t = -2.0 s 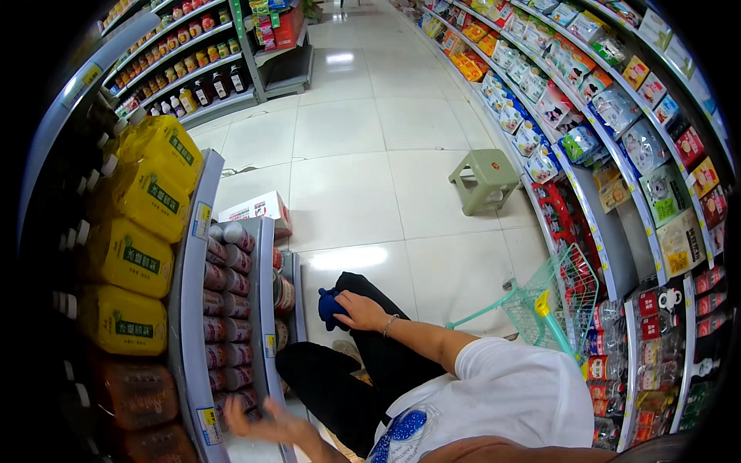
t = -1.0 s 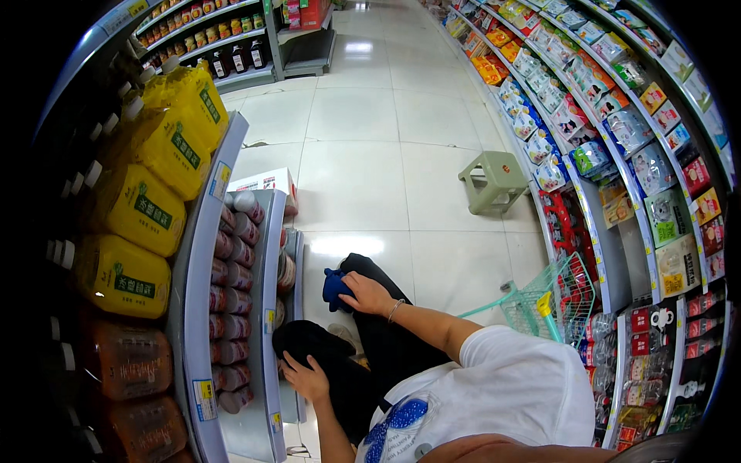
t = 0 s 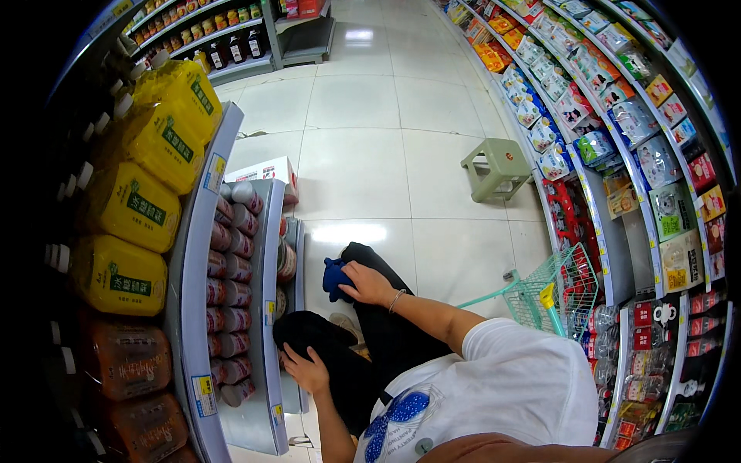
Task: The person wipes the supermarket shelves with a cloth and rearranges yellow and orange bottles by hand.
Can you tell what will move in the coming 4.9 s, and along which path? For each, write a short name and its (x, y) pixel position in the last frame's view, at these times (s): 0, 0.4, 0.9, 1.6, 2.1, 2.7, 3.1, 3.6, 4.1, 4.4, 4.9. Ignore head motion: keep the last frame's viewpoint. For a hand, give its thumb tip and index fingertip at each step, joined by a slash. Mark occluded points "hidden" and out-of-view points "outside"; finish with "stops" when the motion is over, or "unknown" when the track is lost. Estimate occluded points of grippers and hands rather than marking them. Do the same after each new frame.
blue cloth: (335, 279) (334, 279) (325, 294) (329, 331) (252, 427) (191, 419) (191, 417) (190, 404) (326, 369) (382, 379) (383, 384)
yellow drink bottle: (119, 275) (119, 275) (119, 275) (119, 275) (119, 275) (136, 271) (143, 275) (180, 248) (374, 309) (392, 327) (376, 348)
left hand: (308, 348)/(284, 344) (308, 349)/(284, 344) (310, 349)/(285, 344) (318, 355)/(324, 332) (260, 449)/(245, 432) (203, 422)/(190, 426) (202, 419)/(190, 425) (196, 412)/(182, 418) (312, 380)/(285, 342) (339, 354)/(359, 323) (342, 338)/(371, 311)
right hand: (342, 286)/(344, 271) (342, 287)/(344, 271) (332, 292)/(338, 283) (350, 343)/(335, 332) (278, 349)/(277, 347) (85, 276)/(79, 227) (119, 291)/(108, 262) (200, 172)/(172, 195) (400, 274)/(392, 274) (451, 294)/(444, 289) (474, 340)/(457, 298)

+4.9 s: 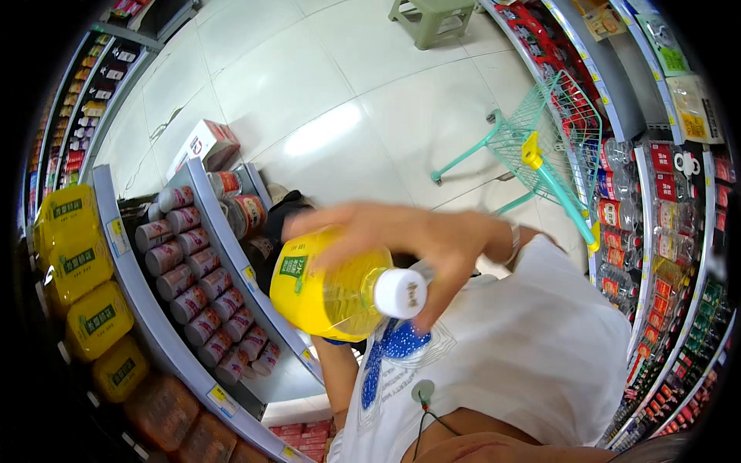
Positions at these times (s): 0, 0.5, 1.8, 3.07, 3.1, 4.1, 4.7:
blue cloth: (338, 339) (326, 335) (352, 354) (331, 333) (330, 329) (229, 385) (234, 383)
small teal shopping cart: (549, 141) (543, 147) (293, 136) (278, 164) stops
yellow drink bottle: (333, 287) (289, 343) (344, 303) (308, 145) (311, 141) (293, 178) (293, 178)
yellow drink bottle: (120, 369) (120, 369) (120, 369) (120, 369) (120, 369) (117, 365) (145, 409)
left hand: (280, 308)/(296, 265) (266, 359)/(262, 305) (306, 351)/(310, 306) (288, 321)/(302, 296) (287, 319)/(302, 294) (206, 384)/(198, 388) (208, 386)/(201, 388)
right hand: (385, 310)/(335, 262) (525, 121)/(523, 127) (355, 174)/(332, 161) (299, 128)/(303, 108) (302, 128)/(306, 107) (99, 386)/(75, 375) (87, 363)/(77, 351)

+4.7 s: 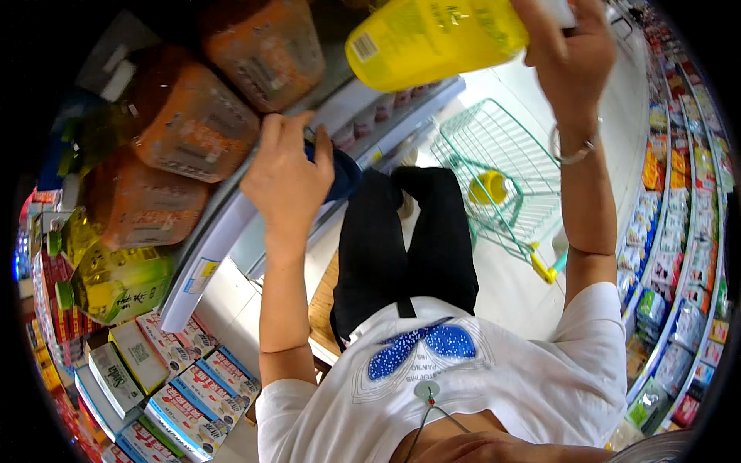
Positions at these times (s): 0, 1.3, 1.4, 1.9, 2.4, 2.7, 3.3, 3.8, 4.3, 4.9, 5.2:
blue cloth: (340, 174) hidden hidden hidden hidden hidden (348, 180) (344, 175) (343, 164) (352, 170) (439, 203)
yellow drink bottle: (438, 41) (469, 165) stops
yellow drink bottle: hidden outside outside outside outside outside (373, 12) (513, 136) (514, 177) (513, 197) (521, 194)
left hand: (319, 131)/(310, 119) (335, 135)/(317, 116) (331, 139)/(315, 120) (339, 136)/(324, 124) (339, 133)/(324, 119) (333, 136)/(320, 120) (334, 130)/(321, 113) (325, 132)/(317, 115) (325, 133)/(317, 113) (362, 158)/(359, 134) (437, 179)/(435, 151)
right hand: outside (443, 119)/(439, 130) (389, 37)/(392, 47) outside outside outside (411, 17)/outside (544, 107)/(556, 97) (522, 164)/(537, 167) (513, 170)/(516, 161) (424, 224)/(420, 176)

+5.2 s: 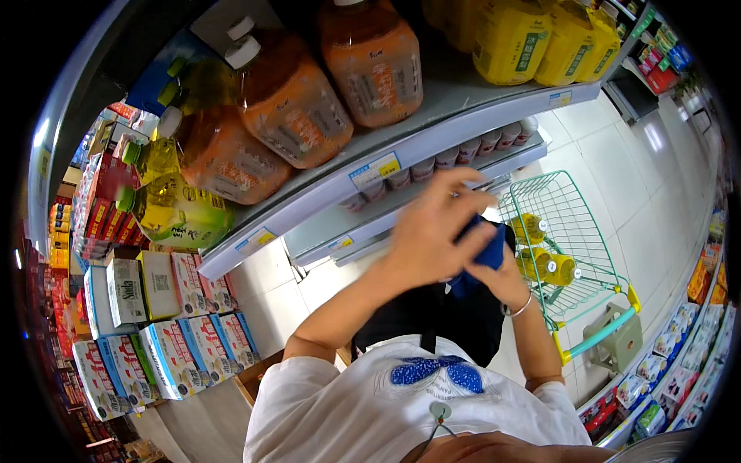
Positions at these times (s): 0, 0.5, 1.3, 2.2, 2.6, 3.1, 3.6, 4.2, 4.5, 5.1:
blue cloth: (480, 252) hidden hidden (446, 100) (415, 210) (424, 133) (522, 123) (447, 257) (402, 254) (409, 261)
left hand: (483, 230)/(488, 205) (349, 172)/(348, 167) (353, 178)/(346, 176) (355, 166)/(347, 166) (353, 165)/(345, 164) (349, 166)/(343, 166) (347, 162)/(337, 165) (417, 235)/(441, 228) (373, 226)/(414, 218) (378, 259)/(404, 246)
right hand: (463, 268)/(473, 225) (430, 87)/(429, 65) (376, 27)/(374, 15) (449, 87)/(440, 77) (443, 170)/(435, 170) (434, 154)/(434, 121) (542, 135)/(547, 114) (478, 258)/(489, 235) (543, 267)/(554, 262) (559, 255)/(567, 260)

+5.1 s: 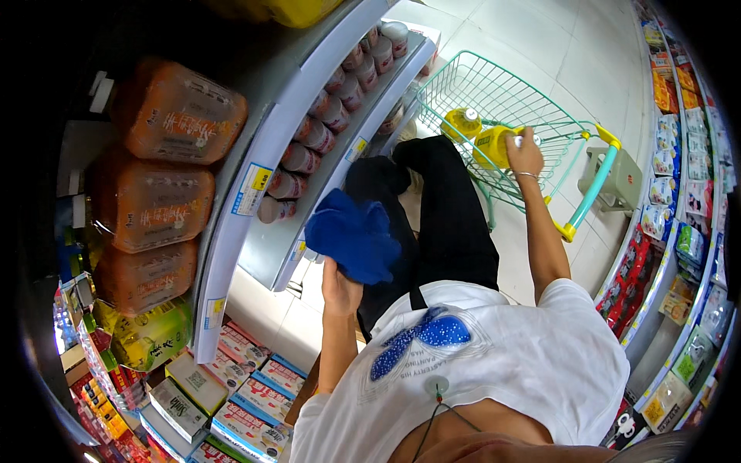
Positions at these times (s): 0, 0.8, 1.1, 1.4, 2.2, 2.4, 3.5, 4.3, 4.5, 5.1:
blue cloth: (352, 236) (409, 191) (340, 198) (221, 253) (232, 236) (229, 251) (220, 247) (306, 238) (221, 256) (249, 235)
yellow drink bottle: (496, 147) (461, 191) (309, 58) (208, 20) (189, 21) (188, 53) (188, 53) (188, 53) (188, 53) hidden
yellow drink bottle: (461, 125) (461, 125) (461, 125) (461, 125) (461, 125) (461, 125) (487, 126) (299, 251) (211, 79) (207, 48)
left hand: (321, 253)/(340, 225) (383, 169)/(419, 155) (301, 201)/(323, 177) (239, 238)/(230, 227) (256, 215)/(238, 204) (255, 233)/(237, 230) (242, 219)/(223, 218) (305, 203)/(274, 174) (234, 218)/(200, 206) (254, 210)/(236, 205)
right hand: (509, 135)/(520, 135) (520, 172)/(545, 156) outside outside (184, 5)/outside outside (496, 108)/(510, 106) (565, 62)/(566, 44) unknown

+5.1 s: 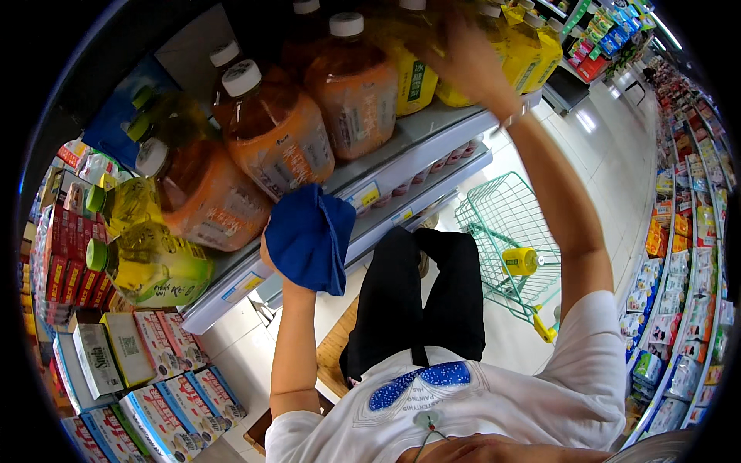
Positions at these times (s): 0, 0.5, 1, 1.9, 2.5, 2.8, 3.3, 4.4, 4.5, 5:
blue cloth: (310, 237) (311, 247) (293, 241) (286, 238) (505, 290) (415, 267) (300, 234) (291, 226) (308, 220) (478, 65)
yellow drink bottle: (411, 72) (400, 43) (391, 43) (391, 43) (391, 43) (391, 43) (391, 43) (391, 43) (391, 43) hidden
yellow drink bottle: (520, 262) (520, 262) (520, 262) (520, 261) (556, 292) (530, 282) (460, 87) (405, 69) stops
left hand: (327, 218)/(314, 205) (337, 219)/(319, 204) (326, 214)/(308, 209) (294, 216)/(277, 203) (532, 304)/(542, 278) (427, 249)/(449, 244) (319, 238)/(320, 227) (324, 220)/(313, 212) (340, 211)/(334, 199) (440, 82)/(448, 61)
right hand: (420, 47)/(429, 5) (402, 97)/(441, 48) (418, 150)/(433, 113) (530, 254)/(538, 258) (545, 293)/(558, 290) (561, 290)/(579, 284) (478, 52)/(484, 28) (422, 244)/(418, 221) (438, 271)/(436, 255) (533, 286)/(535, 280)

